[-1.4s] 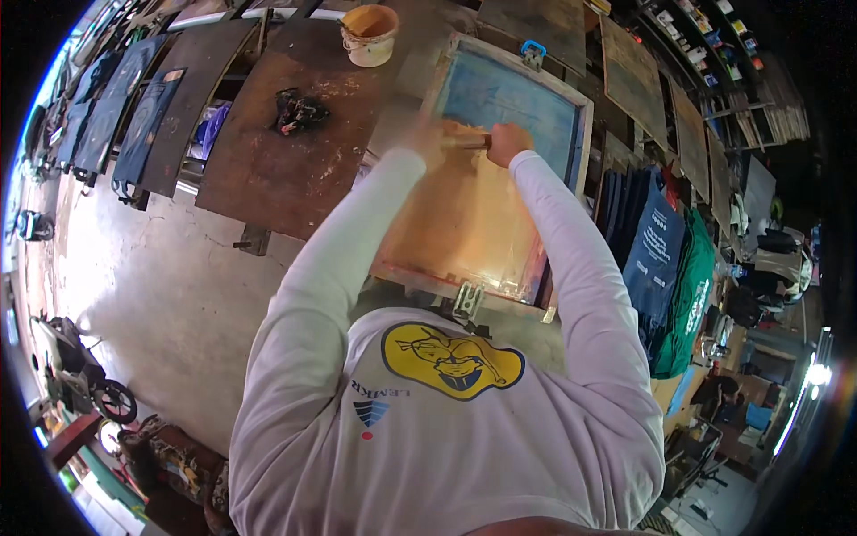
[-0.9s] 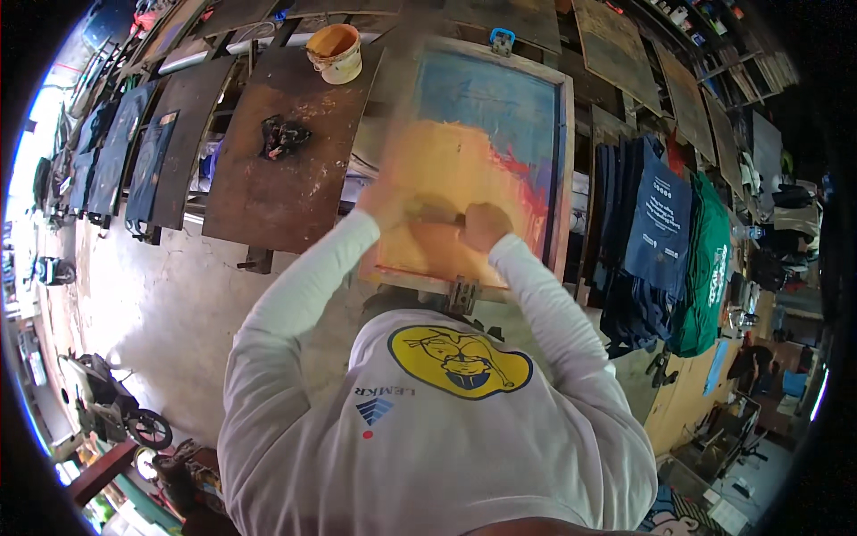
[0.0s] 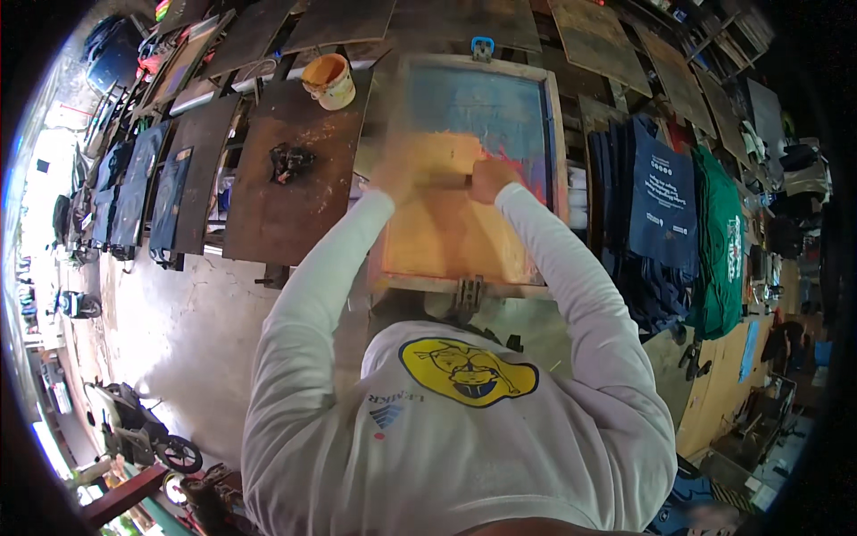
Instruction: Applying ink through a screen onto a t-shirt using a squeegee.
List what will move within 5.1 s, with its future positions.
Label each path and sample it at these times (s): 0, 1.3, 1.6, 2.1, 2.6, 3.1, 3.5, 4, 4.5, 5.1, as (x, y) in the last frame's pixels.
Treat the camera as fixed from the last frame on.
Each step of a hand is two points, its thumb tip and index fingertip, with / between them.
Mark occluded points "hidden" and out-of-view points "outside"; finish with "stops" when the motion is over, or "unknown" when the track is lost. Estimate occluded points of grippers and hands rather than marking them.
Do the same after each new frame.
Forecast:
wooden squeegee: (447, 181) (447, 206) (443, 227) (450, 126) (447, 190) (441, 164) (441, 128) (436, 222) (442, 125) (443, 183)
left hand: (427, 185)/(412, 171) (419, 214)/(412, 201) (416, 241)/(413, 224) (433, 140)/(421, 126) (431, 195)/(417, 182) (431, 165)/(419, 150) (431, 141)/(419, 127) (427, 230)/(417, 218) (431, 134)/(420, 117) (432, 190)/(427, 167)
right hand: (475, 188)/(481, 180) (470, 212)/(481, 208) (478, 233)/(482, 227) (449, 141)/(479, 129) (473, 196)/(482, 188) (470, 172)/(478, 166) (466, 134)/(468, 129) (459, 223)/(461, 219) (462, 130)/(464, 127) (462, 188)/(466, 184)

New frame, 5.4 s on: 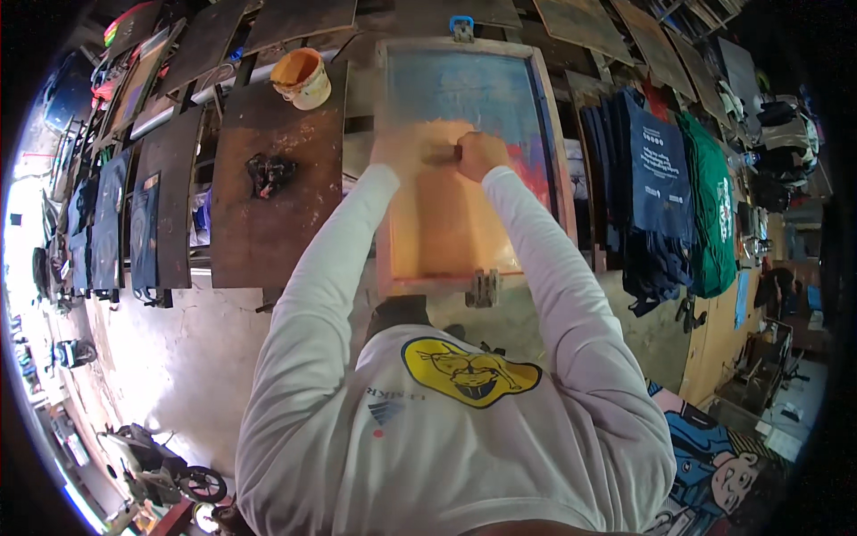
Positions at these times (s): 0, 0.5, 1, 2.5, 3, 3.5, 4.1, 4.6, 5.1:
wooden squeegee: (439, 154) (446, 197) (445, 209) (438, 230) (443, 248) (440, 248) (445, 187) (441, 258) (437, 214)
left hand: (438, 172)/(428, 145) (433, 208)/(417, 190) (428, 216)/(422, 197) (414, 233)/(419, 213) (424, 244)/(427, 228) (418, 245)/(423, 229) (425, 195)/(425, 179) (416, 262)/(419, 248) (413, 218)/(413, 210)
right hand: (458, 155)/(465, 155) (474, 198)/(473, 193) (465, 212)/(470, 206) (457, 232)/(455, 225) (473, 251)/(465, 242) (460, 253)/(458, 245) (463, 195)/(460, 185) (467, 262)/(461, 250) (455, 220)/(456, 214)

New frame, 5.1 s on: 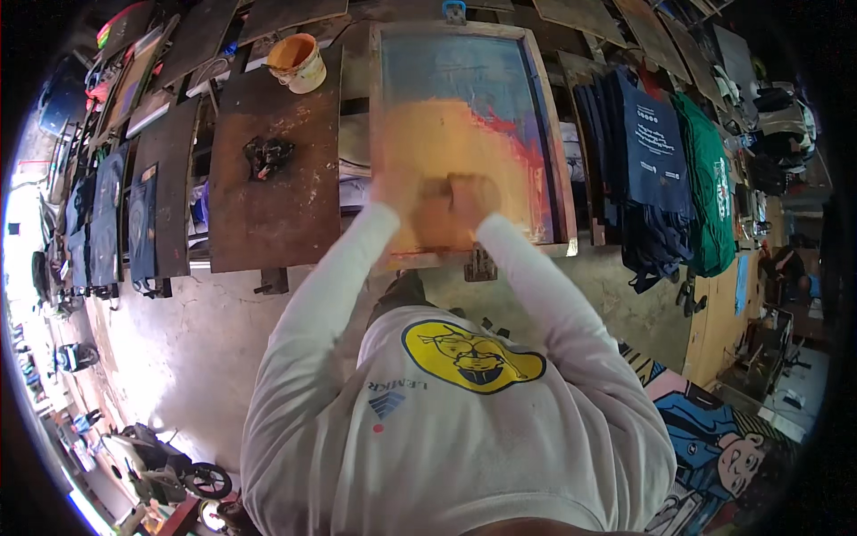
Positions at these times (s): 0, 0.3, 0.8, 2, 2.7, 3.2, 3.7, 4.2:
wooden squeegee: (434, 189) (439, 217) (437, 184) (439, 170) (499, 171) (525, 185) stops
left hand: (410, 195)/(409, 187) (424, 223)/(421, 215) (415, 177)/(416, 165) (423, 183)/(425, 161) (423, 182)/(406, 152) (469, 234)/(462, 226) (467, 268)/(457, 262) (464, 242)/(457, 235)
right hand: (451, 195)/(453, 189) (441, 231)/(459, 218) (451, 183)/(458, 179) (462, 174)/(462, 169) (506, 207)/(514, 200) (534, 207)/(545, 191) (566, 244)/(562, 234) (540, 254)/(534, 253)

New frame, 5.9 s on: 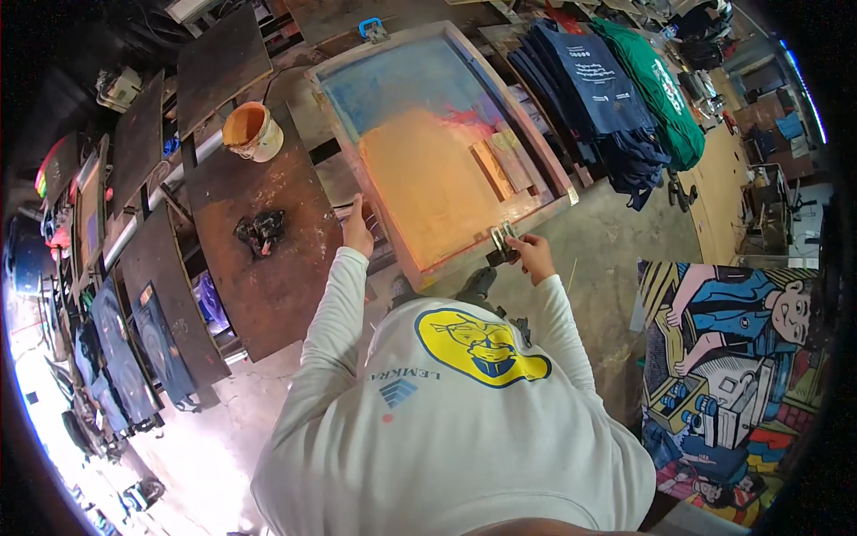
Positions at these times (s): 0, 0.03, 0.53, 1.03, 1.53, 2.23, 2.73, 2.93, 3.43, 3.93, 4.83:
wooden squeegee: (505, 165) (505, 165) (505, 165) (505, 165) (505, 165) (505, 165) (517, 135) (518, 137) (509, 155) (500, 161) (542, 161)
wooden-framed printing screen: (431, 147) (431, 148) (434, 146) (434, 147) (438, 147) (439, 145) (444, 137) (443, 135) (436, 145) (432, 150) (471, 99)
left hand: (358, 197)/(369, 199) (356, 198)/(368, 200) (364, 214)/(370, 206) (360, 209)/(369, 198) (356, 210)/(368, 200) (369, 202)/(370, 197) (373, 204)/(370, 201) (364, 198)/(366, 197) (335, 114)/(323, 120) (337, 122)/(328, 121) (349, 47)/(331, 56)
right hand: (509, 238)/(515, 248) (509, 238)/(515, 248) (512, 236)/(519, 246) (514, 234)/(522, 246) (518, 232)/(526, 244) (526, 225)/(530, 239) (544, 209)/(548, 221) (545, 206)/(550, 220) (532, 228)/(529, 236) (528, 217)/(512, 240) (540, 246)/(523, 251)

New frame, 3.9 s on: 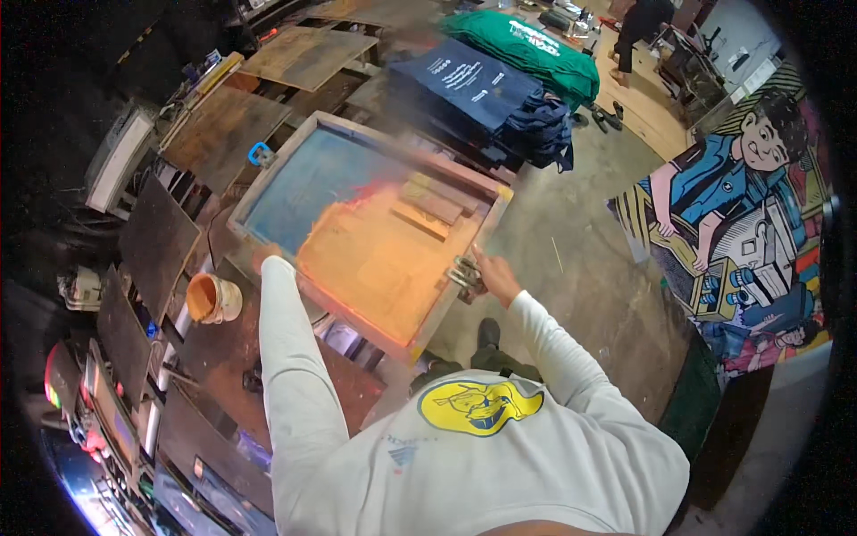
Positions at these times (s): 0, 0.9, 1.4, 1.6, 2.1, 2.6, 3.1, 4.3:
wooden squeegee: (428, 206) (461, 189) (607, 229) (628, 236) (701, 217) (672, 295) (672, 295) hidden
wooden-framed printing screen: (368, 230) (377, 171) (541, 121) (579, 133) (700, 160) (664, 152) (671, 205) (685, 316)
left hand: (278, 249)/(271, 252) (246, 191)/(238, 205) (458, 86)/(421, 88) (549, 94)/(517, 83) (652, 157)/(644, 127) (684, 167)/(703, 141) (686, 217)/(703, 198) (657, 400)/(653, 423)
right hand: (473, 247)/(473, 273) (498, 264)/(488, 276) (587, 271)/(565, 269) (606, 278)/(586, 277) (687, 229)/(688, 221) (700, 189)/(684, 175) (724, 206)/(705, 185) (717, 238)/(700, 216)

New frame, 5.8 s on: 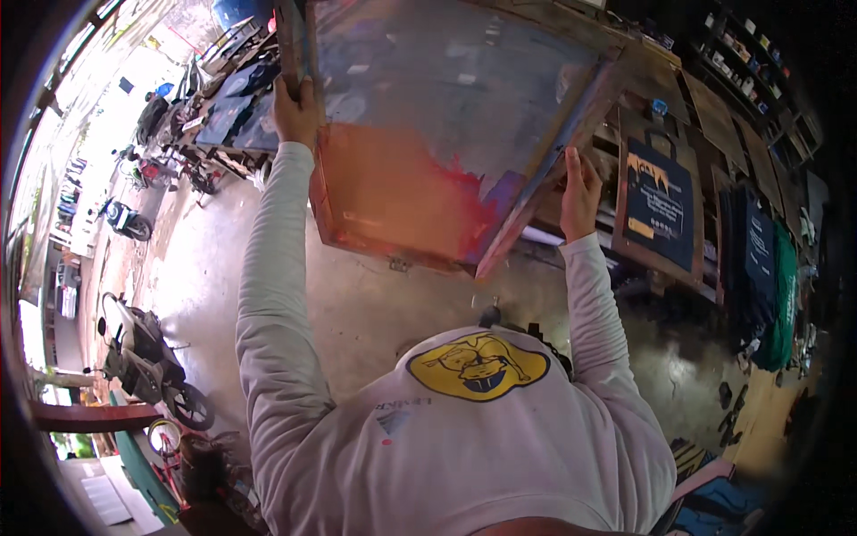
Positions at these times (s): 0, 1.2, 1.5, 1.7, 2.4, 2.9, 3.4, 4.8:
wooden-framed printing screen: (435, 141) (460, 133) (456, 134) (449, 125) (459, 123) stops
left hand: (306, 76)/(292, 75) (414, 72)/(406, 73) (424, 75)/(412, 58) (391, 98)/(386, 87) (389, 132)/(386, 124) (391, 128)/(388, 125) (401, 116)/(399, 112) (645, 353)/(644, 351)
right hand: (571, 150)/(560, 154) (539, 90)/(551, 107) (532, 97)/(541, 105) (528, 128)/(532, 128) (521, 169)/(527, 167) (523, 170)/(528, 171) (533, 169)/(538, 176) (519, 422)/(511, 415)

